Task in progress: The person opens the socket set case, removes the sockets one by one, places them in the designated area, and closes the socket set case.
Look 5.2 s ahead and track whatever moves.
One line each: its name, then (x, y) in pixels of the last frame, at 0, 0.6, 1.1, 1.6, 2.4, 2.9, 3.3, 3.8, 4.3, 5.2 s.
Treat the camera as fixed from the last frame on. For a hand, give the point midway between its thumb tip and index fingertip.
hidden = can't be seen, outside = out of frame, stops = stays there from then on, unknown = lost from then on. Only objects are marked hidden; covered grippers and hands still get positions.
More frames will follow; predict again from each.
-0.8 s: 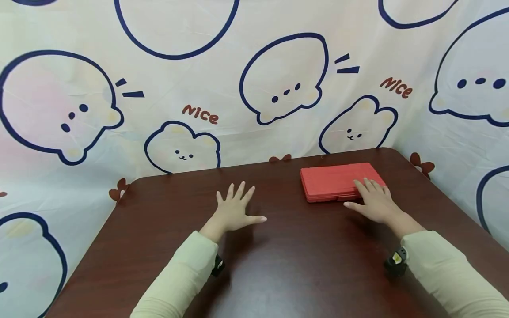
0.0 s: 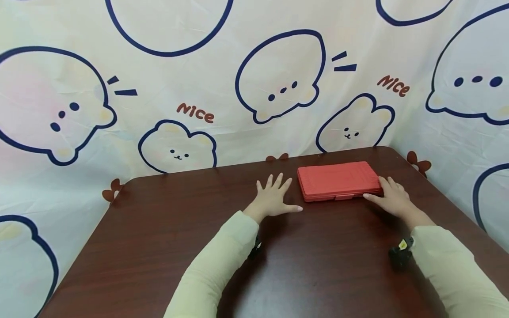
red plastic socket set case: (339, 181) (339, 181) (337, 180) (333, 181) (312, 188) (291, 198) (272, 210) (262, 218) stops
right hand: (366, 186) (361, 180) (361, 180) (359, 181) (337, 188) (315, 199) (297, 213) (289, 221) (287, 223) (273, 238)

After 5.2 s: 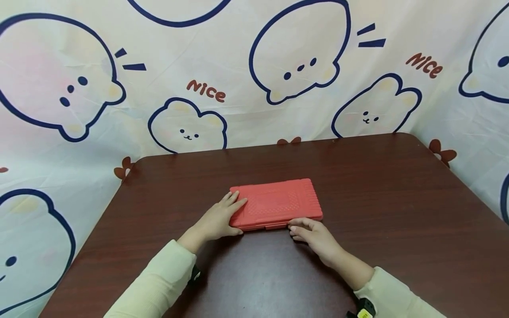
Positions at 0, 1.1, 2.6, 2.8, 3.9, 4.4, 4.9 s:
red plastic socket set case: (275, 204) (276, 202) (271, 207) (270, 208) (266, 215) (264, 214) (266, 209)
left hand: (240, 216) (239, 213) (235, 212) (234, 212) (220, 208) (215, 219) (227, 224)
right hand: (284, 225) (276, 217) (301, 217) (304, 215) (299, 197) (297, 183) (296, 169)

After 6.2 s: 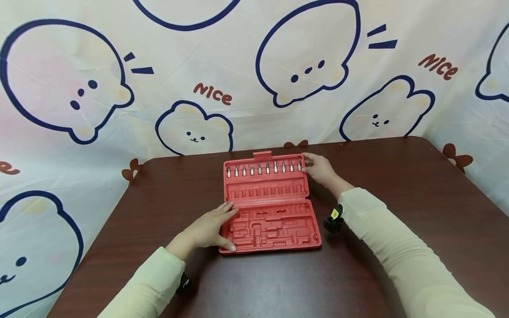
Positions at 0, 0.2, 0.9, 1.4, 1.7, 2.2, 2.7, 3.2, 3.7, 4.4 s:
small metal bit socket: (300, 166) (300, 166) (300, 166) (300, 166) (298, 175) (298, 176) (300, 174) (321, 180) (327, 187) (328, 188)
right hand: (297, 161) (297, 167) (295, 174) (293, 174) (293, 174) (293, 172) (296, 169) (316, 175) (320, 183) (321, 181)

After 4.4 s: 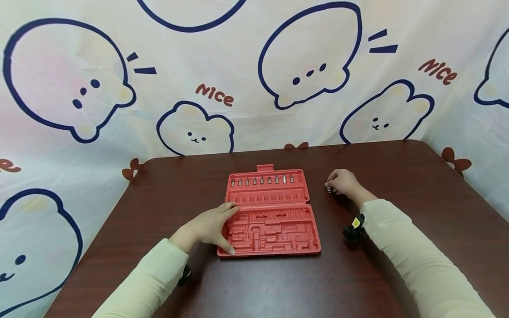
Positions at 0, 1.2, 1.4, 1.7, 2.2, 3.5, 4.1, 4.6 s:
small metal bit socket: (292, 179) (292, 179) (291, 180) (292, 180) (292, 178) (336, 187) stops
right hand: (322, 183) (286, 175) (285, 180) (285, 178) (286, 173) (329, 179) stops

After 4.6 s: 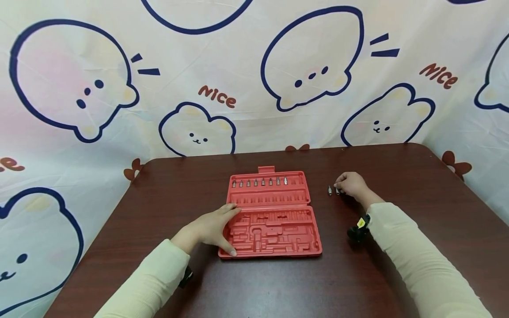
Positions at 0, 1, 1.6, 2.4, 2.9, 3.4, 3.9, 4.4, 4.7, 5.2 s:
small metal bit socket: (285, 181) (285, 181) (285, 181) (285, 180) (285, 180) (285, 177) (303, 174) (331, 175) (340, 181) (347, 191)
right hand: (330, 184) (306, 176) (286, 175) (279, 177) (280, 176) (280, 170) (299, 168) (327, 169) (334, 174) (339, 185)

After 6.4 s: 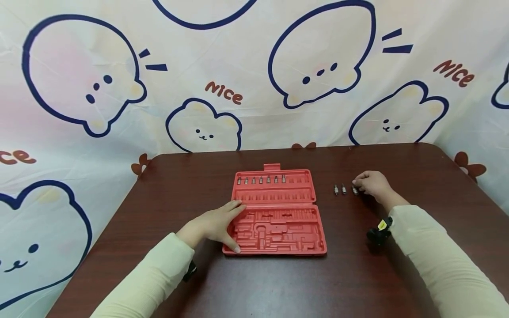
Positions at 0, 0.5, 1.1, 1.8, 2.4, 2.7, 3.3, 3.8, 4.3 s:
small metal bit socket: (284, 179) (284, 179) (284, 179) (284, 179) (283, 179) (283, 179) (284, 179) (284, 175) (298, 174)
right hand: (349, 181) (334, 176) (299, 175) (281, 174) (279, 177) (283, 174) (278, 174) (280, 170) (294, 167)

